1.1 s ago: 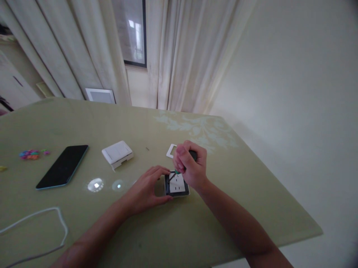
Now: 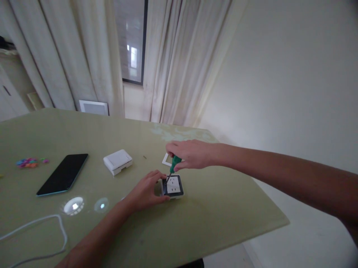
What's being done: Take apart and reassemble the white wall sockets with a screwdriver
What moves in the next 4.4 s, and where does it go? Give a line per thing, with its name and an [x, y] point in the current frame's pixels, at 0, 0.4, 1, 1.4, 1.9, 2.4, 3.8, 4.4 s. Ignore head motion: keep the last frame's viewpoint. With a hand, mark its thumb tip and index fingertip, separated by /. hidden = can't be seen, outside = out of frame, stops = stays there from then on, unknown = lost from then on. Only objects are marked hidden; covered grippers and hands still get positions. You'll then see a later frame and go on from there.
right hand: [170, 170]/[173, 158] [170, 166]/[176, 158] [172, 168]/[176, 159] [174, 173]/[174, 160] [174, 171]/[174, 160] [168, 164]/[177, 158] [168, 166]/[174, 161] [178, 169]/[171, 166]

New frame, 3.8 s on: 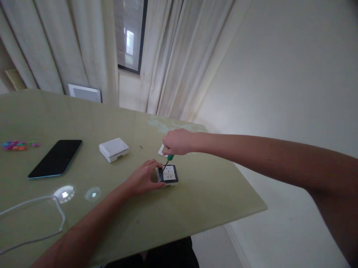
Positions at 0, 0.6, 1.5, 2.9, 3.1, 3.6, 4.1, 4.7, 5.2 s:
green-handled screwdriver: [169, 158] [170, 158] [168, 160] [168, 161] [167, 161] [170, 159] [172, 151] [145, 142] [160, 146]
white wall socket with dark rim: [168, 174] [168, 174] [168, 174] [168, 175] [168, 176] [168, 175] [166, 175] [159, 178] [158, 177]
right hand: [166, 156]/[171, 151] [175, 159]/[168, 155] [169, 160]/[165, 159] [169, 162]/[168, 160] [169, 164]/[171, 158] [172, 163]/[171, 158] [178, 155]/[174, 152] [140, 147]/[145, 145] [152, 151]/[151, 150]

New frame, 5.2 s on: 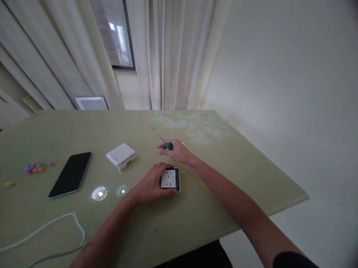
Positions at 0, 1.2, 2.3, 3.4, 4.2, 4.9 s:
green-handled screwdriver: [167, 144] [179, 171] [197, 146] [189, 152] [181, 152] [178, 150]
left hand: [177, 191]/[175, 169] [176, 186]/[174, 168] stops
right hand: [159, 152]/[158, 150] [173, 179]/[173, 178] [199, 141]/[206, 132] [183, 152]/[184, 139] [172, 151]/[171, 147] [173, 151]/[166, 138]

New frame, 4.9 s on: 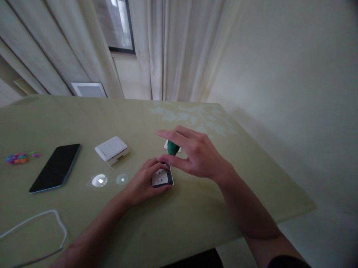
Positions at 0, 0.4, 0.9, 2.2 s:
green-handled screwdriver: [172, 150] [173, 150] [172, 152] [182, 152]
left hand: [169, 184]/[169, 171] [168, 184]/[168, 171] [168, 184]/[169, 169] [164, 179]/[164, 157]
right hand: [166, 152]/[159, 135] [168, 150]/[157, 133] [166, 154]/[154, 137] [174, 155]/[165, 135]

